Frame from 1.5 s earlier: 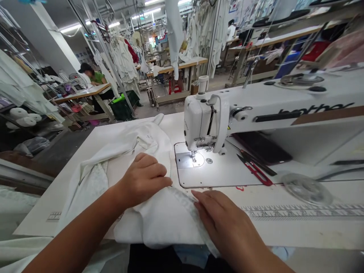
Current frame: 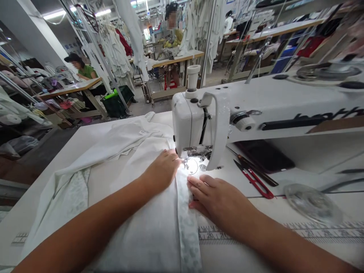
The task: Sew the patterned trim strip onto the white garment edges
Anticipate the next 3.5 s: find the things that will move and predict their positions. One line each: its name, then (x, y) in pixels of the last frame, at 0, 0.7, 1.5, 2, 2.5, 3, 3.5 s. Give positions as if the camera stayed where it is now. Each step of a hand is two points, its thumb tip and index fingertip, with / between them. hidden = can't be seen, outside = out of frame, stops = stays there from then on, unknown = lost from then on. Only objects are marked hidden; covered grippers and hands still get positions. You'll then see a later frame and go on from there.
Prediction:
white garment with patterned trim: (145, 186) (143, 173) (147, 170) (147, 168) (146, 169) (146, 167) (148, 191)
left hand: (180, 168)/(181, 170) (182, 170)/(183, 167) (183, 168)/(183, 167) (183, 168)/(183, 166) (182, 167)/(183, 165) (183, 168)/(183, 166) (173, 260)/(183, 260)
right hand: (189, 202)/(187, 189) (190, 192)/(186, 181) (190, 191)/(187, 182) (190, 192)/(187, 183) (190, 191)/(190, 184) (191, 191)/(188, 182) outside

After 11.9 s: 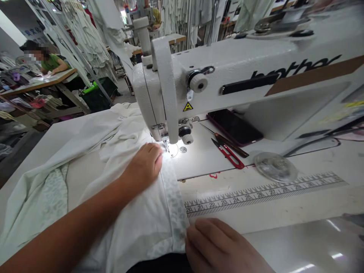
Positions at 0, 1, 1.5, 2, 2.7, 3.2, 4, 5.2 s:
white garment with patterned trim: (122, 167) (120, 167) (119, 170) (122, 172) (121, 169) (122, 167) (114, 158) (117, 172)
left hand: (161, 156)/(164, 155) (165, 163)/(165, 155) (169, 189)/(174, 182) (174, 213)/(175, 219) (172, 202)/(178, 208) (169, 196)/(181, 184) (149, 169)/(152, 171) (170, 208)/(170, 216)
right hand: (190, 238)/(189, 247) (188, 225)/(187, 226) (189, 224)/(182, 216) (189, 209)/(180, 213) (182, 215)/(179, 220) (184, 207)/(177, 211) (164, 167)/(157, 172) (189, 214)/(178, 220)

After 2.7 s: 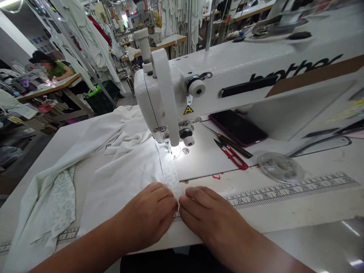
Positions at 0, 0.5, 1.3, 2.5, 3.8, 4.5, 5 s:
white garment with patterned trim: (125, 171) (126, 169) (118, 160) (122, 174) (118, 165) (121, 160) (121, 161)
left hand: (175, 203)/(180, 209) (172, 198)/(184, 185) (152, 170)/(155, 173) (173, 209)/(173, 216) (163, 171)/(166, 174) (165, 170)/(163, 173) (165, 179)/(165, 184)
right hand: (185, 215)/(182, 221) (186, 207)/(180, 212) (166, 169)/(160, 174) (192, 215)/(181, 221) (178, 170)/(168, 172) (167, 167)/(165, 173) (168, 171)/(168, 178)

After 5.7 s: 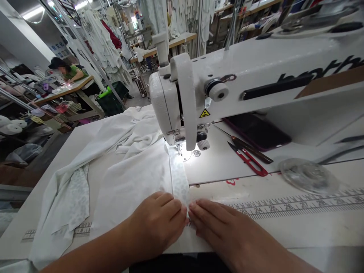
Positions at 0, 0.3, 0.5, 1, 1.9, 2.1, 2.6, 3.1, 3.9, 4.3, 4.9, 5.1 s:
white garment with patterned trim: (131, 171) (128, 171) (129, 171) (130, 168) (131, 161) (132, 159) (131, 161) (132, 160) (127, 150) (126, 144) (129, 141) (129, 142)
left hand: (183, 218)/(185, 216) (184, 188)/(188, 177) (181, 189)/(175, 160) (184, 177)/(187, 170) (181, 172)/(183, 165) (179, 164)/(180, 159) (184, 182)/(185, 185) (181, 194)/(186, 193) (177, 170)/(182, 173) (174, 157)/(177, 157) (173, 155)/(171, 159) (173, 154)/(173, 157)
right hand: (206, 231)/(188, 217) (201, 230)/(192, 225) (197, 230)/(199, 229) (191, 235)/(202, 240) (196, 223)/(197, 221) (193, 213)/(196, 212) (192, 204)/(196, 203) (197, 200)/(187, 192) (192, 174)/(189, 177) (189, 162)/(183, 161) (191, 165)/(195, 173) (190, 165)/(194, 172)

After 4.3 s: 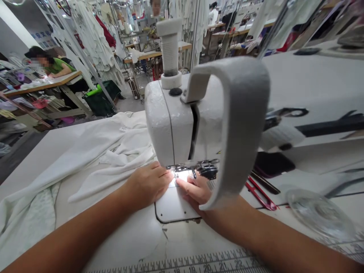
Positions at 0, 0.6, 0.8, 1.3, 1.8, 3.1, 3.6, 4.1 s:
white garment with patterned trim: (108, 163) (113, 159) (112, 160) (109, 163) (98, 161) hidden outside outside
left hand: (169, 180)/(172, 180) (168, 177)/(165, 180) (168, 176)/(167, 179) (169, 176)/(171, 176) (168, 174)/(167, 173) unknown
right hand: (187, 190)/(178, 186) (188, 192)/(193, 203) (188, 192)/(192, 202) (187, 193)/(187, 200) (188, 195)/(183, 195) outside outside (73, 253)/(96, 240)

